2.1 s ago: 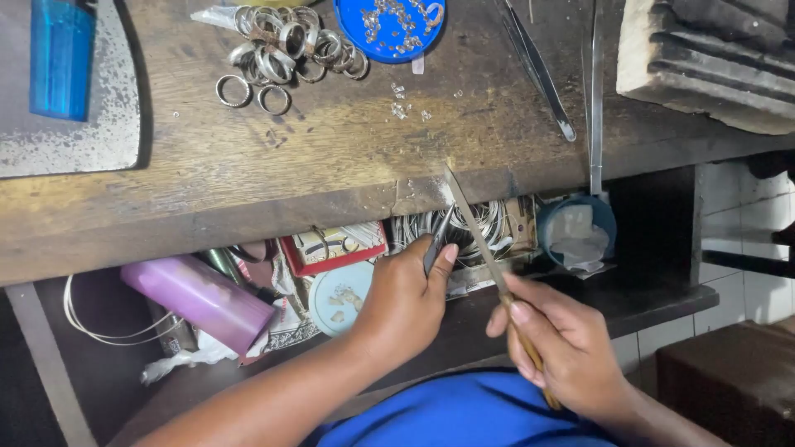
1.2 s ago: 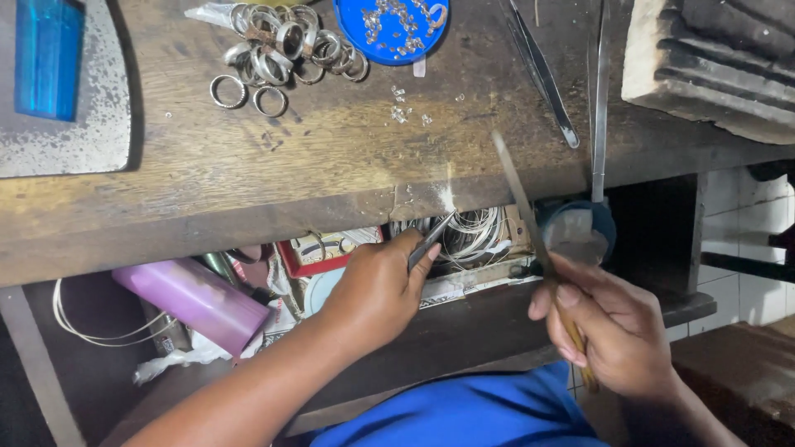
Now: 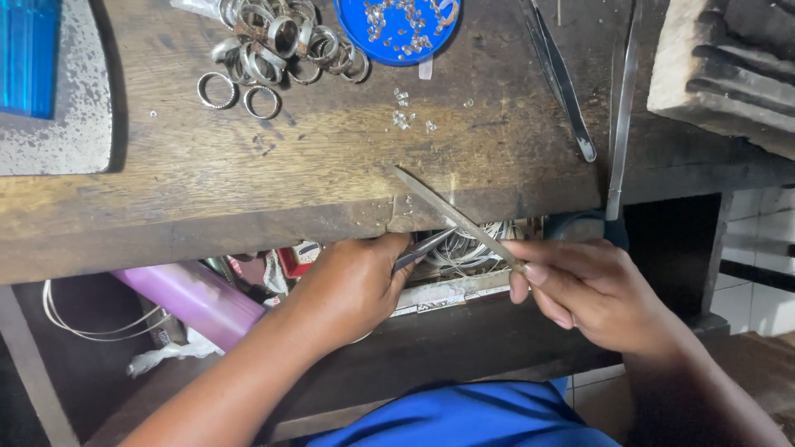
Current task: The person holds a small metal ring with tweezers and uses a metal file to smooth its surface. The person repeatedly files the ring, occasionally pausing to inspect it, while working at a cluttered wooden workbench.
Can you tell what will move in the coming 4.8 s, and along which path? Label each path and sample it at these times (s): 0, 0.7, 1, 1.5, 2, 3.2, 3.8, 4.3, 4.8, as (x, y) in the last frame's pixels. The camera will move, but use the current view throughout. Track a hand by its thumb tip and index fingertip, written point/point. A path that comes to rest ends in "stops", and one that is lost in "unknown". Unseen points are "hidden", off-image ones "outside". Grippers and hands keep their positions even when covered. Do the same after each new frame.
metal file with wooden handle: (494, 246) (545, 274) (490, 240) (492, 241) (522, 311) (489, 271) (510, 172) (552, 69) (562, 62)
dark pointed plier-style tweezers: (419, 251) (420, 251) (418, 252) (417, 250) (434, 261) (434, 257) (448, 301) (271, 269) (276, 273)
tiny silver ring piece: (455, 228) (456, 229) (454, 230) (454, 228) (453, 227) (454, 221) (491, 274) hidden hidden
left hand: (407, 267)/(399, 263) (405, 271)/(395, 265) (404, 270)/(393, 264) (402, 268)/(397, 262) (446, 269)/(432, 292) (446, 267)/(431, 292) (467, 320)/(458, 309) (328, 242)/(345, 239) (333, 240)/(347, 244)
right hand: (535, 275)/(512, 239) (580, 301)/(547, 264) (539, 269)/(511, 238) (541, 269)/(510, 238) (545, 350)/(527, 302) (513, 305)/(492, 265) (516, 254)/(515, 157) (541, 139)/(540, 58) (550, 125)/(547, 51)

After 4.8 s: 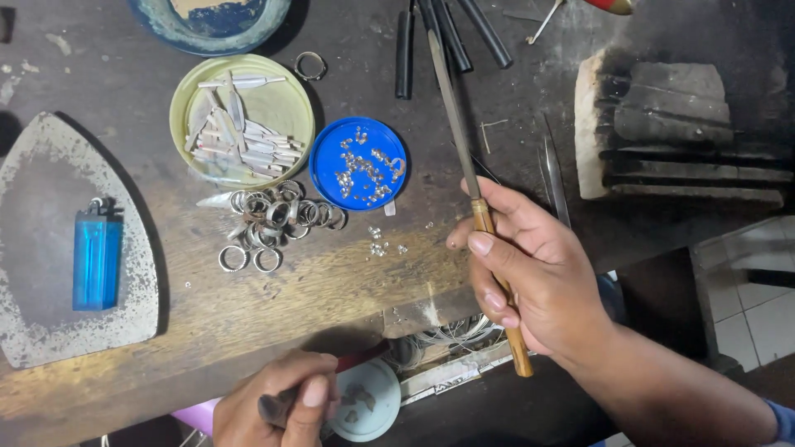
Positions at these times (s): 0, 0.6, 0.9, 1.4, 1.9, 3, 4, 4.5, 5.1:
metal file with wooden handle: (476, 196) (417, 194) (395, 192) (394, 191) (411, 184) (340, 202) (427, 188) (444, 293) (436, 289)
dark pointed plier-style tweezers: (276, 407) (257, 403) (262, 403) (260, 405) (264, 405) (267, 406) (294, 398) (401, 370) (402, 366)
left hand: (317, 372)/(333, 366) (301, 370)/(321, 365) (301, 373)/(322, 368) (298, 375)/(322, 373) (300, 376)/(321, 370) (303, 380)/(320, 373) (327, 380)/(338, 371) (406, 391)/(393, 389) (405, 387)/(389, 386)
right hand: (476, 245)/(465, 186) (434, 263)/(436, 195) (418, 250)/(409, 192) (417, 250)/(410, 194) (419, 249)/(424, 190) (391, 237)/(354, 195) (424, 254)/(434, 153) (438, 346)/(435, 252) (429, 352)/(436, 254)

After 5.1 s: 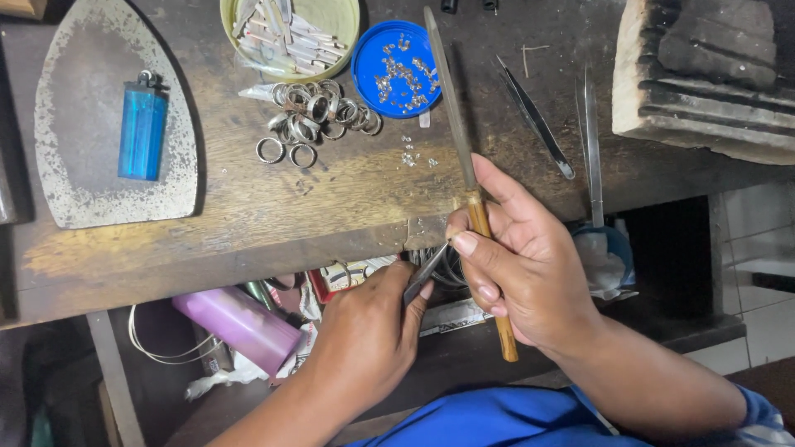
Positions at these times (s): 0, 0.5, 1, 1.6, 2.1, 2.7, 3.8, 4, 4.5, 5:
metal file with wooden handle: (471, 186) (468, 174) (466, 184) (462, 182) (461, 182) (529, 286) (509, 285) (516, 290) (522, 292) (530, 258)
dark pointed plier-style tweezers: (424, 273) (418, 289) (423, 306) (420, 303) (418, 301) (425, 269) stops
tiny silver ring piece: (448, 241) (454, 260) (462, 285) (457, 283) (457, 280) (450, 245) stops
left hand: (426, 291)/(410, 292) (423, 302)/(405, 312) (427, 324)/(406, 328) (423, 320)/(407, 316) (421, 315)/(401, 318) (430, 279)/(410, 293) (423, 282)/(416, 287) stops
right hand: (460, 241)/(472, 156) (475, 259)/(476, 166) (466, 295)/(481, 197) (465, 290)/(476, 191) (462, 289)/(476, 191) (556, 312)/(533, 271) (539, 309)/(513, 274) (545, 316)/(519, 278) (549, 314)/(523, 279) (560, 286)/(537, 248)

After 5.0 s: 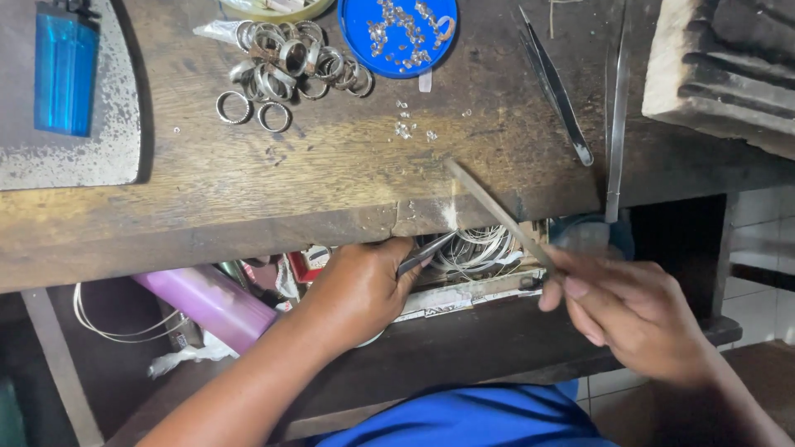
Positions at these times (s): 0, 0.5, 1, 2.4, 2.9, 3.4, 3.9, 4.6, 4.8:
metal file with wooden handle: (540, 255) (510, 257) (520, 271) (497, 255) (496, 256) (499, 261) (507, 268) (530, 288) (491, 252)
right hand: (571, 288)/(550, 245) (554, 285)/(526, 252) (554, 299)/(526, 262) (531, 285)/(512, 249) (529, 284)/(507, 249) (530, 288)/(508, 254) (539, 297)/(518, 259) (560, 317)/(535, 279) (524, 282)/(507, 246)

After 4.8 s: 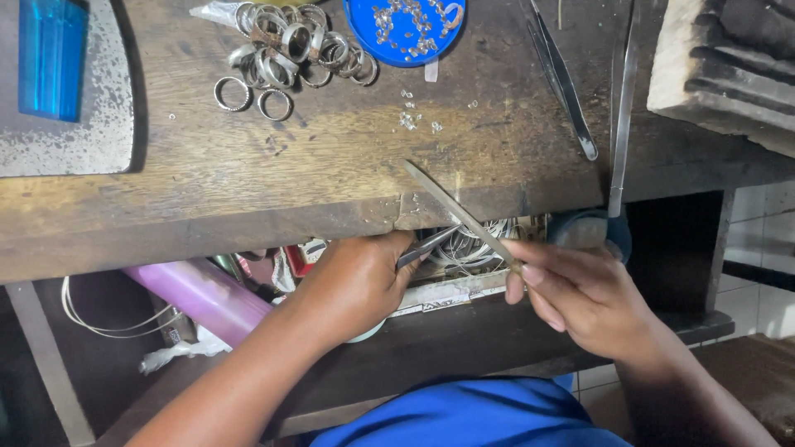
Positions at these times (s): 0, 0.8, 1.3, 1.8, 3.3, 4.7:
metal file with wooden handle: (497, 246) (536, 278) (496, 198) (510, 204) (504, 276) (467, 216)
dark pointed plier-style tweezers: (422, 247) (425, 249) (443, 290) (451, 310) (426, 256) (432, 286)
tiny silver ring piece: (458, 226) (460, 226) (484, 271) (496, 294) (456, 228) (476, 269)
left hand: (414, 266)/(406, 263) (413, 267)/(402, 263) (453, 303)/(428, 316) (470, 331)/(435, 339) (436, 264)/(412, 282) (445, 303)/(416, 312)
right hand: (529, 276)/(514, 240) (567, 306)/(541, 267) (493, 284)/(515, 203) (505, 296)/(528, 225) (532, 311)/(511, 269) (498, 292)/(486, 211)

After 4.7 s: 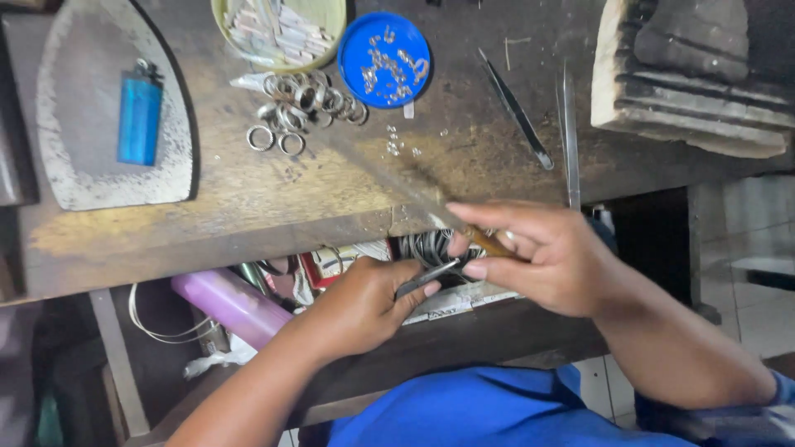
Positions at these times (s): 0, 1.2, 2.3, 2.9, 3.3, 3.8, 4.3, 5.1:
metal file with wooden handle: (441, 214) (465, 176) (475, 164) (468, 157) (470, 162) (465, 177) stops
left hand: (434, 290)/(412, 300) (445, 295)/(422, 307) (448, 296)/(425, 303) (446, 292)/(428, 297) (436, 287)/(417, 293) (435, 287)/(416, 291) (435, 287)/(416, 291) (430, 282)/(416, 284)
right hand: (471, 273)/(454, 208) (477, 256)/(479, 178) (474, 268)/(488, 183) (471, 266)/(484, 182) (480, 253)/(487, 184) (472, 263)/(481, 194) (469, 264)/(478, 192) (467, 259)/(478, 189)

